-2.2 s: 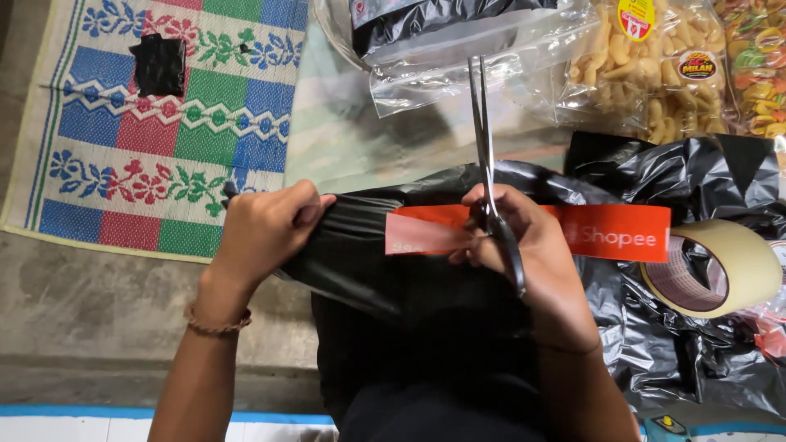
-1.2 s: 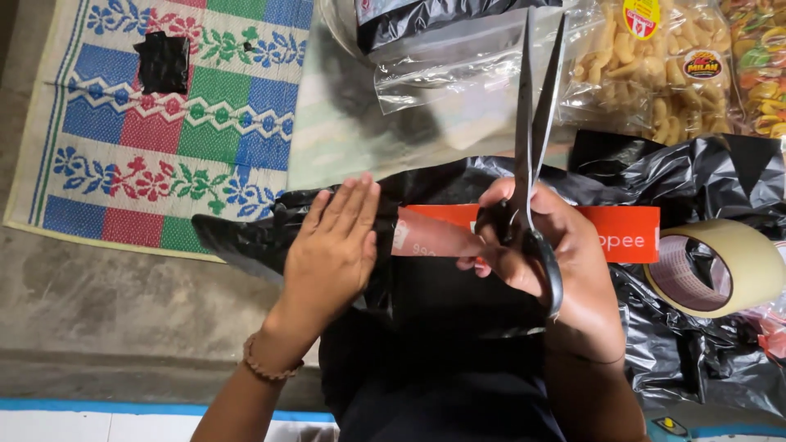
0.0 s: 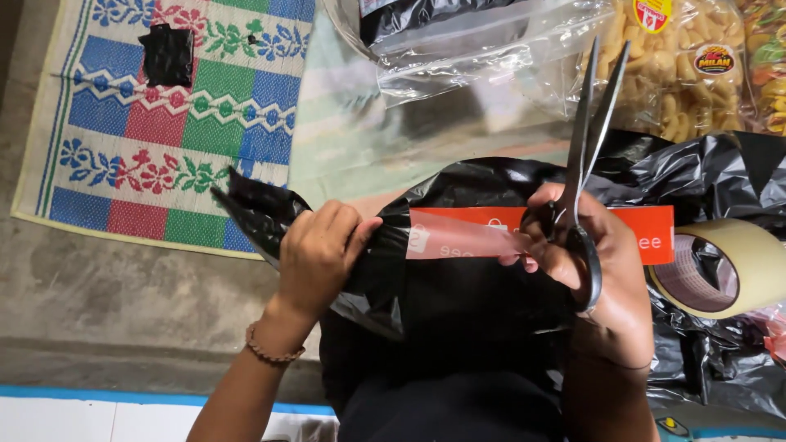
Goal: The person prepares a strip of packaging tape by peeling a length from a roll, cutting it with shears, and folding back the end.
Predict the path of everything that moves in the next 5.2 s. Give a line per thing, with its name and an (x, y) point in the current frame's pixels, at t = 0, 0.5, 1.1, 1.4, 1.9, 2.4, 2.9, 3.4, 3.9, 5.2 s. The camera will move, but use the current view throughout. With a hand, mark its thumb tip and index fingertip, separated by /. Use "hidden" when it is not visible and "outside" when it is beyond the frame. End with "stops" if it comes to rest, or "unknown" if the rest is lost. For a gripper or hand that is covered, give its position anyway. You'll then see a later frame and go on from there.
black-handled scissors: (574, 196) (571, 201) (648, 187) (604, 197) (547, 180) (481, 189) (497, 333) (456, 351) (441, 346) (424, 324)
piece of orange Shopee tape: (457, 236) (455, 239) (500, 225) (484, 222) (469, 245) (428, 242) (386, 225) stops
black plastic bag parcel: (436, 268) (439, 269) (463, 262) (460, 265) (443, 275) (437, 281) (442, 271) stops
left hand: (377, 221)/(351, 234) (373, 223)/(343, 240) (346, 210)/(323, 229) (345, 206)/(356, 192) (478, 267)/(433, 214) (414, 236)/(414, 233) (378, 230)/(404, 267) (375, 230)/(408, 248) (378, 230)/(408, 255) (376, 217)/(406, 251)
right hand: (528, 250)/(532, 207) (535, 253)/(531, 207) (594, 251)/(592, 196) (552, 252)/(554, 208) (505, 262)/(505, 198) (470, 274)/(489, 183) (550, 400)/(462, 357) (488, 395)/(429, 375) (455, 393)/(411, 362) (429, 364)/(397, 332)

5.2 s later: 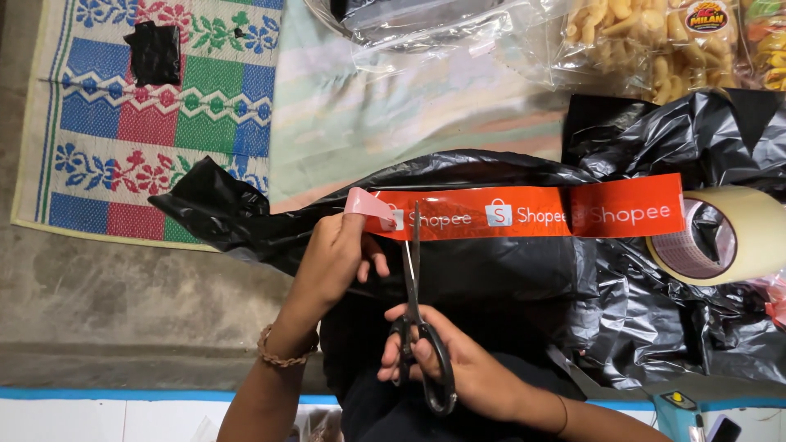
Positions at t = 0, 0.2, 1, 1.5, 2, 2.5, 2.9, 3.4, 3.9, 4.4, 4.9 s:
black-handled scissors: (414, 307) (415, 300) (413, 292) (413, 290) (412, 282) (412, 278) (412, 276) (407, 277) stops
piece of orange Shopee tape: (370, 206) (370, 206) (368, 205) (368, 205) (368, 206) (369, 206) (354, 205) (340, 204) stops
left hand: (360, 201)/(395, 234) (359, 198)/(394, 233) (358, 197)/(394, 234) (358, 197)/(393, 236) (360, 208)/(384, 247) (360, 214)/(382, 251) (400, 219)/(379, 260) (391, 212)/(383, 261) (396, 213)/(382, 255) (391, 213)/(385, 243) (391, 217)/(381, 261)
right hand: (418, 346)/(388, 317) (419, 335)/(389, 310) (418, 327)/(388, 311) (415, 321)/(388, 309) (414, 311)/(386, 302) (417, 299)/(385, 297) (421, 296)/(386, 297) (418, 297)/(381, 296) (414, 295)/(379, 290) (411, 302)/(379, 292) (412, 306)/(380, 297)

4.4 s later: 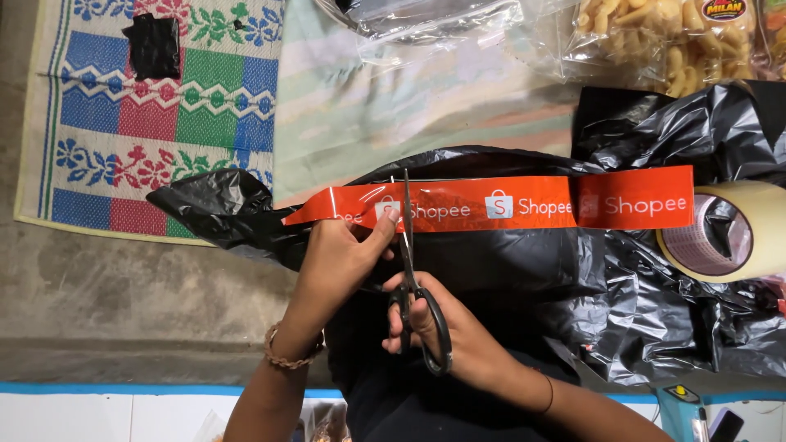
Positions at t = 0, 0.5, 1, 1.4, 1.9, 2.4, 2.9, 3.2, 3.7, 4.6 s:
black-handled scissors: (409, 273) (409, 273) (408, 270) (407, 267) (407, 265) (405, 261) (404, 259) (403, 258) (403, 256) (416, 277)
left hand: (396, 212)/(390, 242) (396, 215)/(386, 260) (396, 218)/(396, 255) (395, 218)/(395, 254) (395, 220)/(395, 253) (394, 222)/(394, 255) (392, 224)/(392, 254) (392, 225)/(387, 260) (391, 224)/(381, 267) (357, 186)/(374, 235)
right hand: (417, 302)/(385, 291) (418, 306)/(386, 296) (417, 300)/(385, 293) (417, 295)/(385, 292) (418, 287)/(383, 287) (416, 282)/(384, 287) (414, 280)/(382, 286) (413, 280)/(383, 286) (415, 276)/(382, 284) (434, 295)/(393, 306)

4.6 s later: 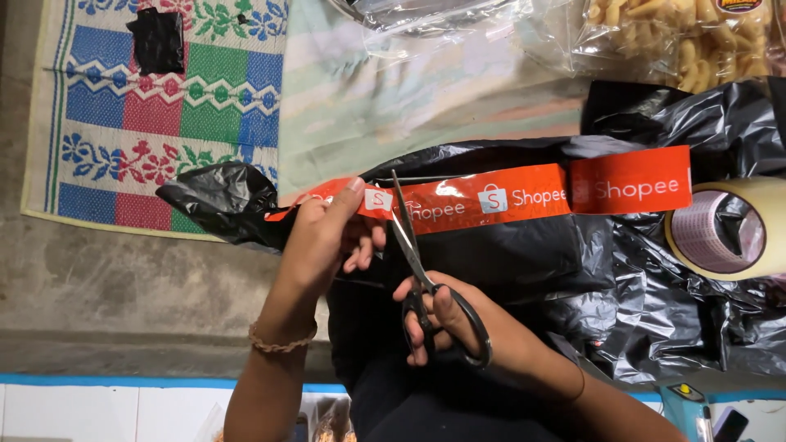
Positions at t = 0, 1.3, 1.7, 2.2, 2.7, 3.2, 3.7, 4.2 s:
black-handled scissors: (420, 273) (565, 248) (545, 248) (495, 246) (523, 290) (625, 287) (638, 273) (639, 274)
piece of orange Shopee tape: (344, 196) (343, 227) (267, 216) (297, 270) (319, 309) (500, 303) (524, 314) (600, 372)
left hand: (361, 181)/(378, 231) (395, 234)/(382, 192) (246, 217)/(263, 233) (56, 252)/(82, 228) (352, 335)/(348, 323) (548, 332)/(539, 320) (569, 346)/(564, 331) (625, 368)/(624, 354)
right hand: (438, 291)/(396, 301) (559, 297)/(521, 257) (508, 304)/(508, 239) (473, 298)/(484, 236) (555, 338)/(565, 267) (655, 337)/(669, 282) (660, 309)/(685, 270) (687, 369)/(670, 344)

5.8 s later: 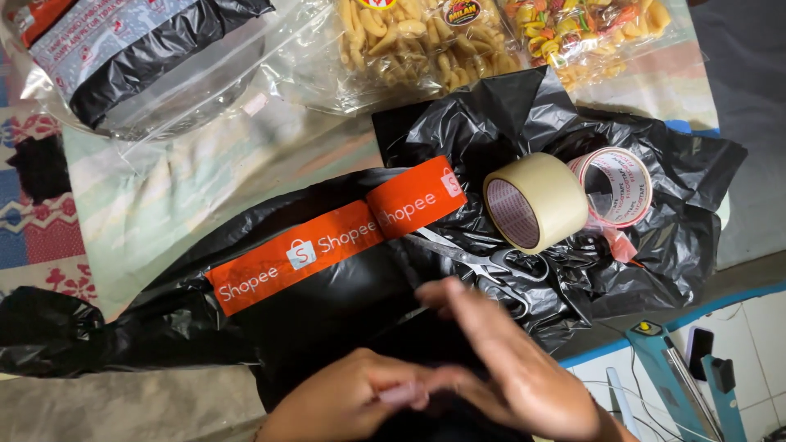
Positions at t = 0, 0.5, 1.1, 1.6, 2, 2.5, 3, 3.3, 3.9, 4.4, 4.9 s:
piece of orange Shopee tape: (399, 393) (406, 386) (415, 378) (425, 390) (416, 393) (391, 410) (380, 367) (387, 380) (398, 360) (441, 369) (606, 143)
left hand: (429, 404)/(434, 406) (434, 423)/(447, 416) (418, 377)/(426, 374) (425, 394)/(430, 380) (413, 400)/(413, 382) (357, 419)/(393, 402) (372, 381)/(376, 356) outside/(375, 365) (395, 361)/(391, 370) (426, 394)/(426, 377) (393, 380)/(412, 355)
right hand: (436, 386)/(439, 310) (443, 420)/(391, 423) (447, 409)/(418, 395) (464, 394)/(435, 401) (442, 389)/(431, 401) (420, 416)/(407, 426) (423, 387)/(396, 370) (405, 380)/(408, 351) (419, 361)/(400, 351) (467, 354)/(446, 350) (756, 97)/(754, 98)

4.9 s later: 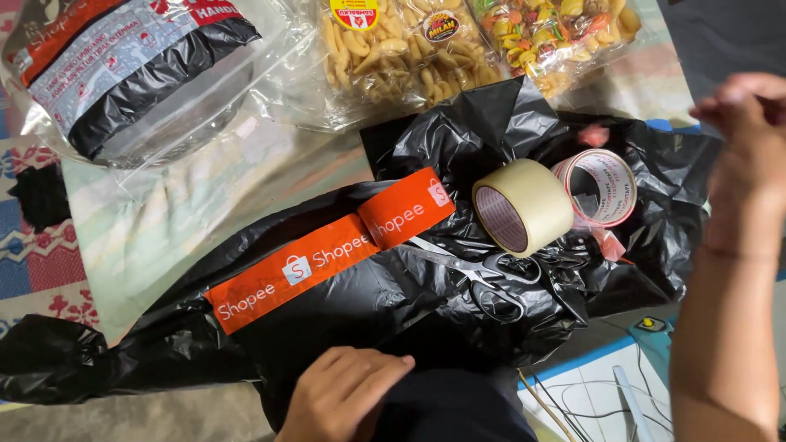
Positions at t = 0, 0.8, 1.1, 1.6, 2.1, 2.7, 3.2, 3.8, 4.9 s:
orange Shopee tape roll: (405, 209) (399, 213) (408, 209) (426, 199) (439, 196) (442, 199) (444, 198) (444, 195) (429, 188)
black plastic bag parcel: (273, 325) (298, 312) (305, 303) (309, 304) (312, 305) (320, 306) stops
left hand: (384, 388)/(405, 363) (332, 199)/(324, 223) (347, 202)/(342, 224) (356, 205)/(359, 224) (349, 199)/(323, 248) (362, 208)/(333, 251) (360, 207)/(339, 249) (364, 222)/(361, 237) (357, 212)/(357, 233)
right hand: (726, 93)/(724, 94) (433, 249)/(386, 175) (437, 227)/(379, 183) (454, 212)/(407, 162) (454, 214)/(422, 156) (461, 202)/(422, 169) (465, 203)/(426, 171) (456, 190)/(429, 165) (459, 188)/(416, 151)

